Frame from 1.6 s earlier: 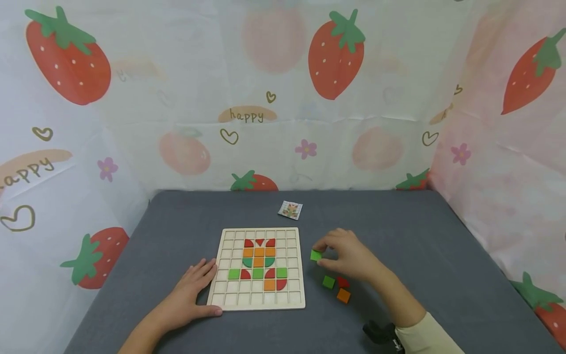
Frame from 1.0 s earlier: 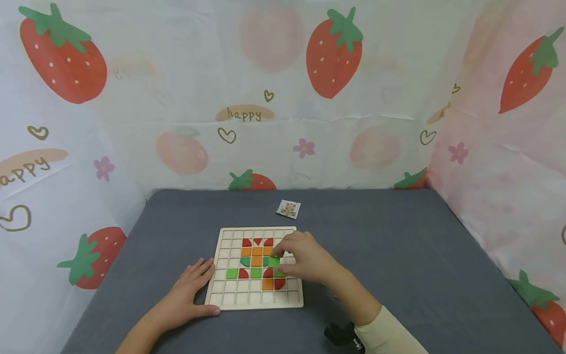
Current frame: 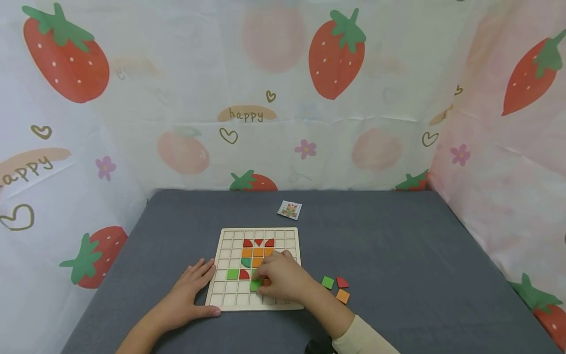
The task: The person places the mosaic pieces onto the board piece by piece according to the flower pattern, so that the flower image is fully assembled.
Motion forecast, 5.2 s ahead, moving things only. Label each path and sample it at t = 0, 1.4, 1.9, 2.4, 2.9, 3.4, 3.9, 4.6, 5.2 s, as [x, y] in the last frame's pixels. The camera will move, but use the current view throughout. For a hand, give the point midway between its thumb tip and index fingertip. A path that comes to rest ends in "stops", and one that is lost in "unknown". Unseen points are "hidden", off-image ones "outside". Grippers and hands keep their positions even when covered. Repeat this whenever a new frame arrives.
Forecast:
orange square tile: [343, 296] [343, 296] [343, 296] [343, 296] [343, 296] [342, 298] [319, 274] [268, 265] [245, 279]
right hand: [254, 280] [294, 248] [325, 265] [336, 289] [332, 291] [331, 291] [311, 270] [264, 260] [245, 273]

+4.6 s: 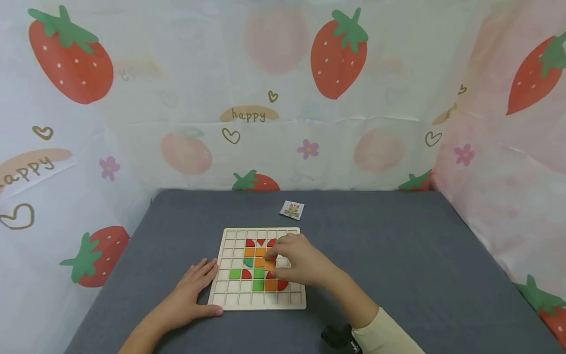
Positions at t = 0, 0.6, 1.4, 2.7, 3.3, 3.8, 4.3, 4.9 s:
orange square tile: [270, 265] [247, 279] [246, 286] stops
right hand: [266, 261] [246, 273] [242, 280] [312, 255] [334, 275] [336, 280] [334, 278] [327, 277]

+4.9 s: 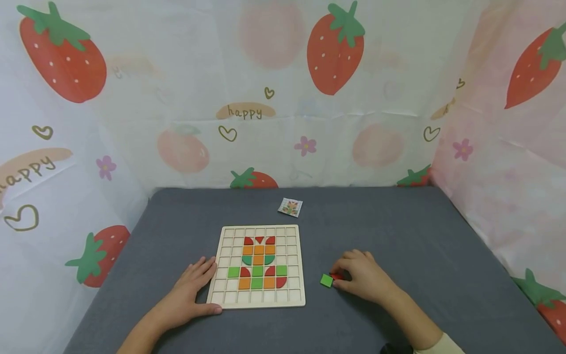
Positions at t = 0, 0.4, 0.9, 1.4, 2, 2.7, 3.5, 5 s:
red quarter-circle tile: [337, 276] [340, 276] [341, 273] [314, 259] [264, 262] [235, 274] [232, 283] [232, 283]
right hand: [325, 273] [332, 270] [332, 268] [307, 256] [262, 257] [234, 268] [231, 275] [228, 281]

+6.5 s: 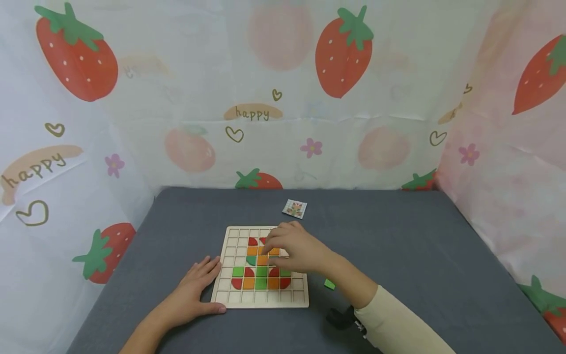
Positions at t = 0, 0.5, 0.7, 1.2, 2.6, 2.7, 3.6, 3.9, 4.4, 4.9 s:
light green square tile: [330, 284] [330, 284] [330, 284] [330, 284] [329, 279] [328, 277] [281, 272] [265, 280] [260, 292] [260, 297]
right hand: [264, 254] [305, 255] [314, 259] [322, 269] [322, 273] [321, 271] [278, 265] [263, 274] [258, 285] [259, 290]

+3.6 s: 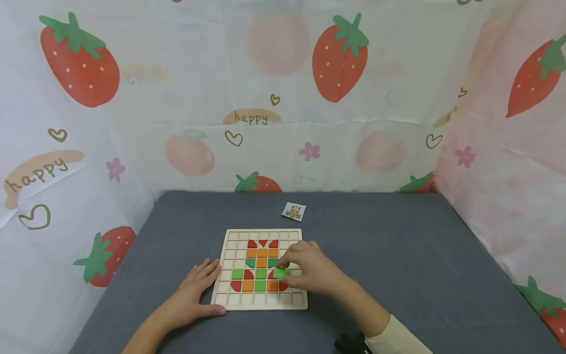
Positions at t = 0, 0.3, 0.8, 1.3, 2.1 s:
light green square tile: [279, 273] [263, 282] [259, 293] [259, 299] [260, 299]
right hand: [276, 267] [262, 276] [257, 286] [258, 292] [258, 292]

